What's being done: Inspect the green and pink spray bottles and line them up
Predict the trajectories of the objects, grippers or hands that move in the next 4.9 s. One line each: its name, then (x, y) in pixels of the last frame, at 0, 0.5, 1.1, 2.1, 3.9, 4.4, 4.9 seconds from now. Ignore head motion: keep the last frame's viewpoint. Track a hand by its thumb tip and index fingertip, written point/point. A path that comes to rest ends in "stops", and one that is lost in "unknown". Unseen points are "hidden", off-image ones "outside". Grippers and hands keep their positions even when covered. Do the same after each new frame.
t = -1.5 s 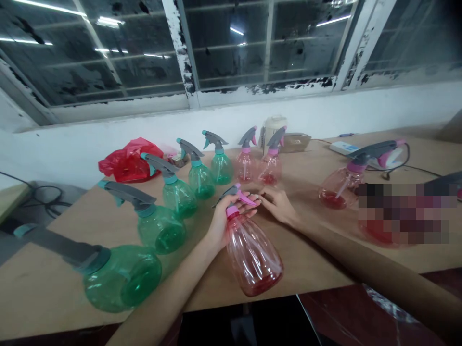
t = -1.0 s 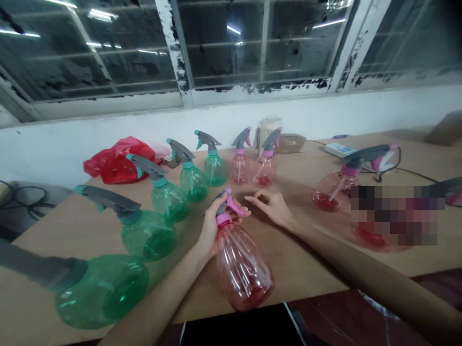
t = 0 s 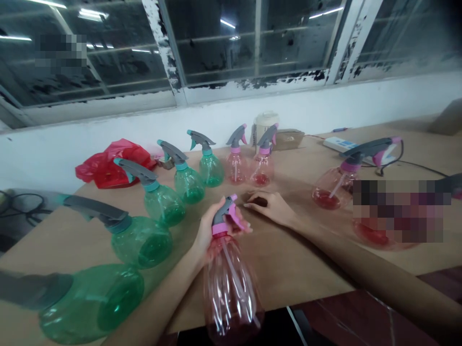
pink spray bottle: (228, 274) (238, 267) (242, 275) (238, 271) (247, 249) (280, 211) (295, 179)
left hand: (226, 198)/(239, 215) (227, 199)/(247, 208) (234, 206)/(240, 218) (231, 204)/(246, 212) (228, 199)/(240, 203) (244, 215)/(240, 195) (254, 220)/(247, 206)
right hand: (247, 205)/(248, 206) (250, 206)/(246, 202) (251, 206)/(245, 200) (251, 204)/(246, 198) (252, 247)/(246, 225) (277, 238)/(287, 205) (282, 192)/(300, 174)

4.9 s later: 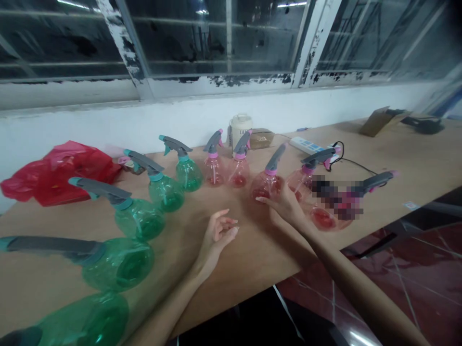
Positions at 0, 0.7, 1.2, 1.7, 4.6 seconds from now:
pink spray bottle: (268, 183) (264, 174) stops
pink spray bottle: (301, 180) (301, 180) (299, 181) (299, 185) (215, 318)
left hand: (236, 227)/(228, 213) (238, 229)/(231, 214) (234, 223)/(229, 213) (230, 219)/(228, 215) (192, 225)/(202, 233)
right hand: (258, 196)/(272, 177) (289, 196)/(293, 184) (291, 180)/(324, 170) (292, 182)/(307, 177) (308, 248)/(315, 235)

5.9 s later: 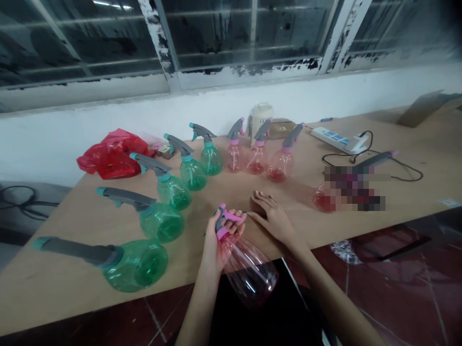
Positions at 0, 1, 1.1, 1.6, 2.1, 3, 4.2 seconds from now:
pink spray bottle: (247, 264) (247, 270) (248, 270) (245, 272) (246, 268) (246, 251) (307, 178)
left hand: (221, 211)/(230, 211) (223, 216)/(233, 216) (223, 215)/(233, 215) (223, 215)/(225, 219) (220, 212)/(228, 211) (239, 212)/(232, 202) (313, 183)/(301, 169)
right hand: (250, 213)/(251, 199) (253, 213)/(251, 201) (253, 213)/(252, 201) (254, 212)/(252, 202) (254, 212)/(252, 202) (248, 300)/(248, 224) (349, 202)/(371, 186)

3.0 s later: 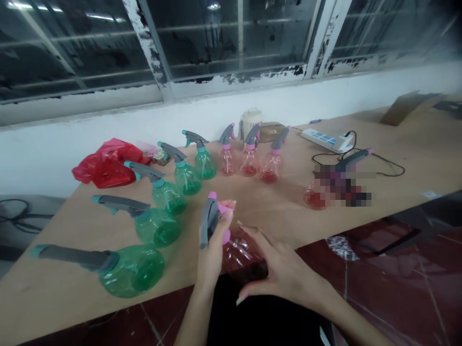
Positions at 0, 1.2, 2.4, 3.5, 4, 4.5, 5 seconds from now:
pink spray bottle: (238, 250) (296, 178) stops
pink spray bottle: (322, 190) (322, 190) (249, 227) (240, 268) (243, 276) (246, 276) (244, 287)
left hand: (230, 213)/(224, 204) (302, 182)/(290, 170) (228, 232)/(225, 213) (205, 215)/(224, 217) (211, 216)/(223, 219) (215, 219)/(228, 221) (220, 224)/(231, 238)
right hand: (241, 296)/(240, 225) (335, 199)/(355, 183) (241, 244)/(250, 216) (275, 224)/(273, 213) (272, 226)/(273, 210) (274, 223)/(274, 211) (276, 222)/(275, 210)

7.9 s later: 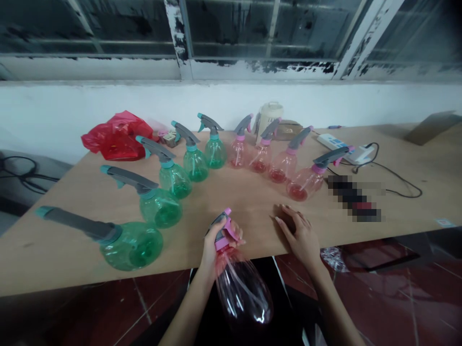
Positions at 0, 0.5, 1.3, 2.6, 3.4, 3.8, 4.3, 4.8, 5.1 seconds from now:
pink spray bottle: (240, 282) (245, 273) (296, 253) (325, 206) stops
green spray bottle: (128, 243) (128, 243) (128, 243) (123, 251) (178, 264) (267, 251) (264, 238) (258, 257) (262, 269)
left hand: (226, 217)/(233, 230) (223, 214)/(237, 217) (229, 231)/(237, 205) (161, 254)/(106, 243) (206, 270)/(161, 249) (274, 279)/(247, 227) (224, 229)/(219, 214) (221, 234)/(214, 216) (221, 233)/(215, 216)
right hand: (279, 222)/(282, 208) (265, 245)/(263, 228) (295, 269)/(295, 230) unknown

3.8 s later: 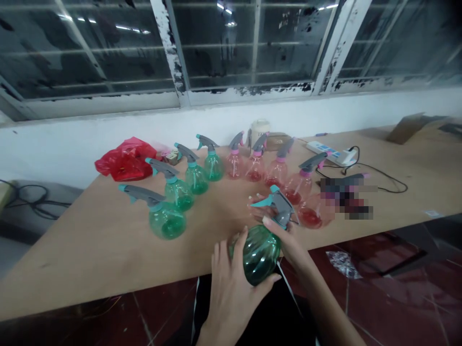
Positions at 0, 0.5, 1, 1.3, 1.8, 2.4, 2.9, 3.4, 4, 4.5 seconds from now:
green spray bottle: (263, 247) (263, 239) (259, 258) (263, 268) (261, 267) (263, 268) (264, 264) (263, 262) (259, 255) (261, 262)
left hand: (273, 274)/(246, 229) (226, 234)/(220, 221) (224, 240)/(217, 224) (224, 240)/(217, 224) unknown
right hand: (261, 219)/(256, 200) (261, 202)/(256, 198) (259, 209)/(250, 211) (257, 216)/(256, 224) (258, 215)/(250, 219) (259, 213)/(254, 220) (263, 210)/(255, 216) (265, 209)/(257, 215) (262, 205)/(253, 211) (254, 209)/(249, 210)

